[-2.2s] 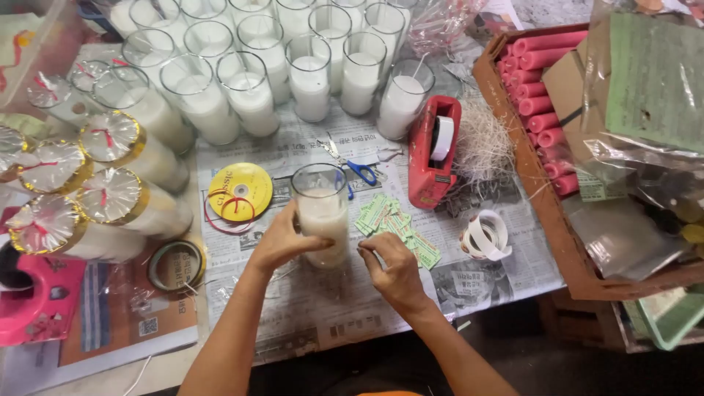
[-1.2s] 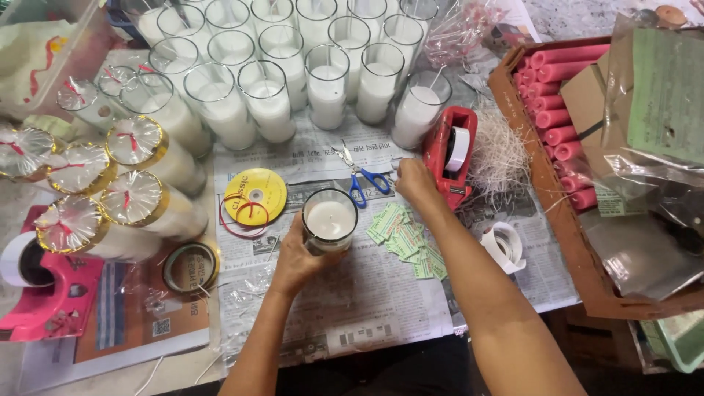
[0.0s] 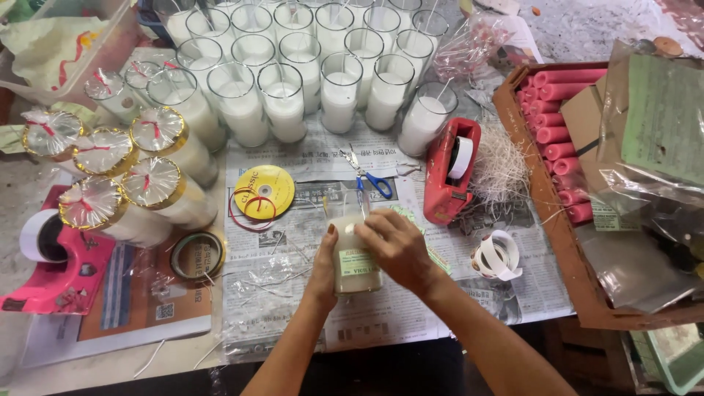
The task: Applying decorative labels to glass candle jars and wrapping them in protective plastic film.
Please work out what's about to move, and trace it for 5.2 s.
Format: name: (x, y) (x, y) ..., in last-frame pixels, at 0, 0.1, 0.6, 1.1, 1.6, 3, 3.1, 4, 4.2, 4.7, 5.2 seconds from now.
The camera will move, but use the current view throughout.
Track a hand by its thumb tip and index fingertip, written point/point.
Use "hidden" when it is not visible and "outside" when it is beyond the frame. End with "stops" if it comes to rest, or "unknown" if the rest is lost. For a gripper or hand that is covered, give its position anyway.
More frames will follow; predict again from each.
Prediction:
white candle in glass jar: (353, 244) (357, 247) (363, 251) (358, 244) (356, 245) (351, 243) (346, 242) (329, 209) (327, 199) (323, 195) (323, 195)
small metal razor blade: hidden hidden hidden hidden hidden hidden (350, 262) hidden hidden (406, 186) (406, 186)
left hand: (339, 226)/(353, 225) (342, 229)/(348, 228) (347, 234)/(357, 234) (345, 225)/(357, 233) (341, 224)/(350, 220) (336, 232)/(345, 223) (331, 228)/(338, 220) (355, 234)/(311, 188) (348, 225)/(318, 178) (304, 226)/(288, 202) (440, 276)/(441, 263)
right hand: (364, 229)/(359, 232) (371, 209)/(365, 212) (378, 207)/(371, 212) (377, 229)/(369, 233) (376, 226)/(368, 230) (369, 229)/(361, 234) (360, 250)/(354, 254) (402, 185)/(398, 186) (403, 197)/(399, 195) (519, 256)/(515, 251) (483, 246)/(498, 244)

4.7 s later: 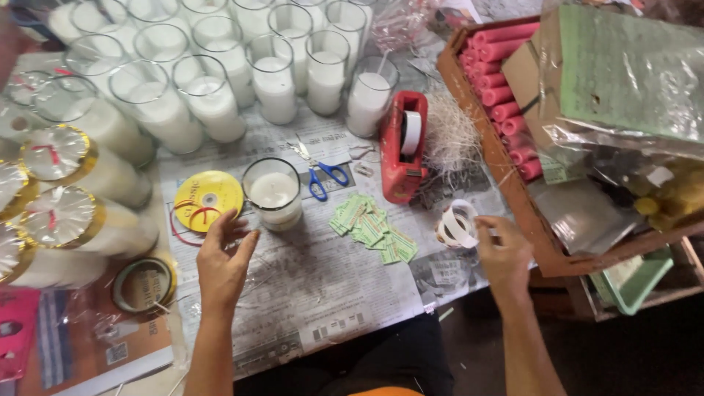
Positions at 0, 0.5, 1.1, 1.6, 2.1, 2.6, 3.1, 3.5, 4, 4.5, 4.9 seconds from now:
white candle in glass jar: (275, 196) (275, 196) (275, 196) (275, 196) (275, 196) (275, 196) (275, 190) (304, 236) (305, 236) (304, 238) (291, 202)
small round red sticker: hidden hidden hidden hidden (420, 206) (389, 212) (338, 231) (312, 215) (304, 213) (306, 219) (300, 220)
left hand: (257, 233)/(234, 210) (408, 258)/(407, 244) (446, 216)/(446, 210) (441, 208)/(439, 205) (415, 205)/(418, 204) (354, 226)/(355, 215) (297, 216)/(255, 169) (268, 208)/(302, 193) (271, 204)/(299, 196) (275, 210)/(295, 197) (280, 212)/(271, 168)
right hand: (480, 225)/(475, 221) (446, 219)/(460, 214) (455, 217)/(449, 211) (455, 215)/(450, 209) (427, 206)/(418, 208) (395, 221)/(394, 217) (347, 238)/(345, 236) (316, 217)/(316, 222) (304, 216)/(308, 221) (300, 220)/(315, 217) (288, 227)/(302, 167)

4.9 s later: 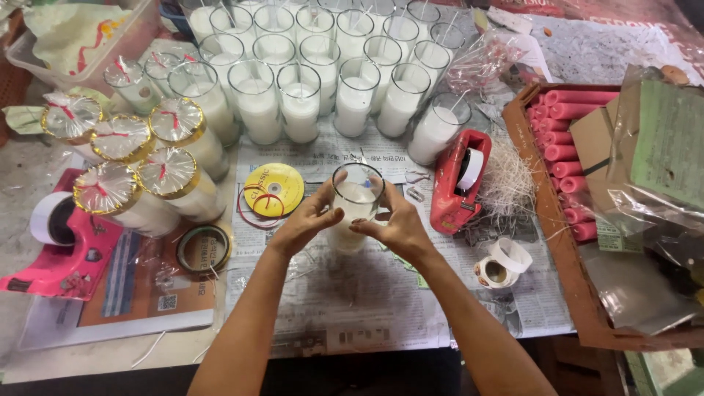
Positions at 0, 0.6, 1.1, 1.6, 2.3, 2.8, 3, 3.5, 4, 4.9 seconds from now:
roll of gold tape: (204, 249) (204, 249) (227, 254) (330, 265) (338, 261) (343, 263) (345, 264) (343, 262) (335, 255) (337, 262)
left hand: (349, 211)/(346, 172) (203, 263)/(206, 252) (211, 276)/(222, 265) (296, 267)/(308, 260) (314, 258)/(324, 254) (329, 264)/(341, 260) (331, 265)/(343, 261) (351, 270)/(353, 264) (358, 272)/(351, 267) (351, 270)/(346, 267)
right hand: (351, 227)/(373, 178) (371, 237)/(393, 194) (387, 259)/(385, 239) (354, 258)/(336, 251) (361, 255)/(356, 256) (361, 260)/(354, 255) (362, 260)/(356, 256) (375, 251)/(370, 244) (369, 253)/(364, 249) (374, 247)/(373, 243)

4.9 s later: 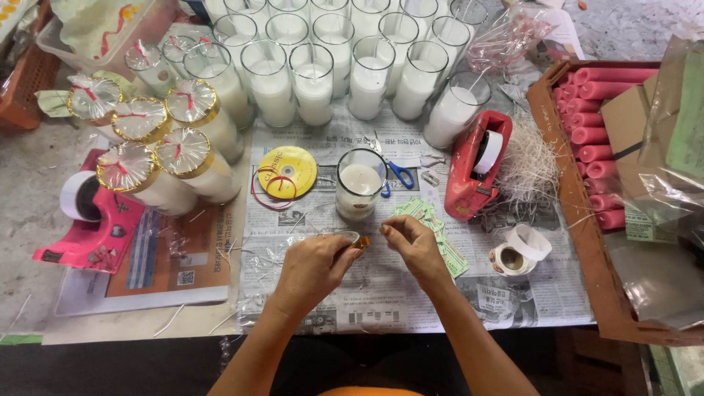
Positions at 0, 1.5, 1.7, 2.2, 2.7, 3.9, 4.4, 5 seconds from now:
roll of gold tape: (345, 242) (317, 216) (318, 218) (282, 186) (285, 181) (287, 177) (290, 182) (288, 183)
left hand: (359, 250)/(354, 247) (338, 233)/(328, 234) (340, 235)/(330, 235) (308, 205)/(293, 207) (310, 199)/(297, 199) stops
right hand: (384, 228)/(382, 225) (379, 217)/(377, 219) (372, 220)/(377, 222) (390, 201)/(393, 205) (391, 200)/(395, 203) (390, 182)/(392, 183) (389, 194)/(388, 182) (355, 219)/(390, 163)

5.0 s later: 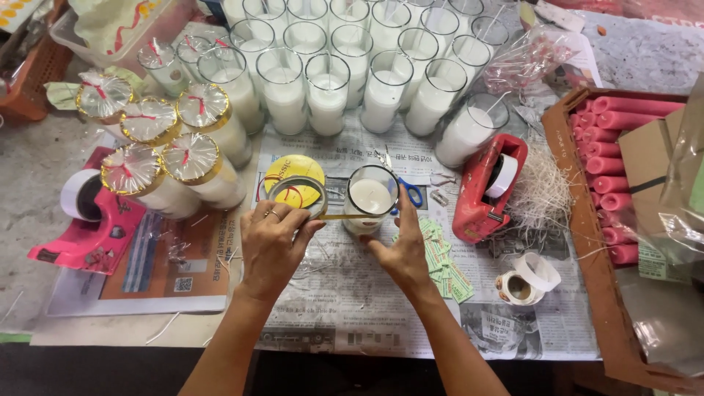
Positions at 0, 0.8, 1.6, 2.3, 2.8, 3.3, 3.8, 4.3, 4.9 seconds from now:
roll of gold tape: (297, 199) (320, 178) (318, 209) (340, 252) (292, 221) (291, 179) (321, 175) (314, 193) (316, 219)
left hand: (323, 221)/(309, 220) (343, 199)/(329, 196) (356, 220)/(335, 226) (373, 277)/(358, 284) (319, 242)/(303, 245) (319, 197)/(302, 201) (342, 197)/(326, 194) (344, 212)/(326, 215) (357, 226)/(336, 236)
right hand: (363, 240)/(402, 185) (357, 234)/(383, 177) (354, 221)/(390, 167) (348, 215)/(391, 179) (347, 217)/(391, 178) (349, 225)/(389, 180) (365, 241)/(376, 183) (352, 242)/(396, 178) (343, 228)/(391, 183)

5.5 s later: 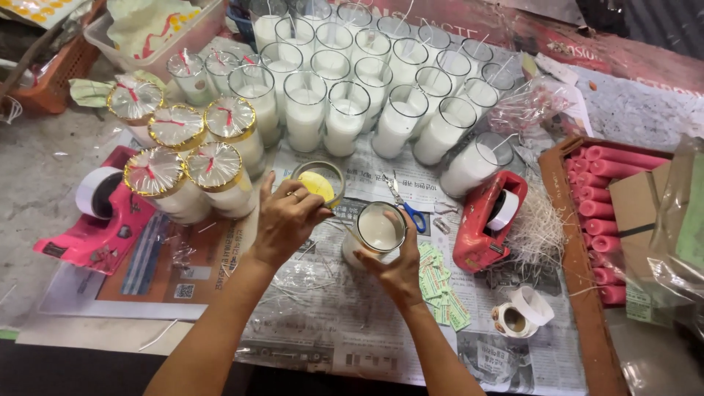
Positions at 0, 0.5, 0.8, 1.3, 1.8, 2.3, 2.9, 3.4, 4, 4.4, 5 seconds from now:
roll of gold tape: (318, 185) (339, 193) (328, 210) (331, 233) (300, 181) (344, 177) (346, 188) (334, 223) (306, 178) (343, 181) (340, 194)
left hand: (335, 211)/(321, 206) (352, 216)/(340, 210) (351, 230)/(338, 227) (368, 248)/(353, 254) (315, 209)/(305, 204) (354, 200)/(347, 195) (351, 212)/(344, 204) (371, 240)/(355, 241) (321, 207)/(306, 202) (350, 204)/(341, 198) (349, 219)/(339, 210)
right hand: (356, 252)/(397, 208) (372, 265)/(385, 202) (379, 271)/(394, 204) (359, 250)/(401, 206) (355, 260)/(392, 213) (368, 266)/(383, 213) (362, 266)/(409, 219) (364, 259)/(408, 202) (351, 248)/(400, 207) (361, 263)/(388, 206) (364, 270)/(407, 221)

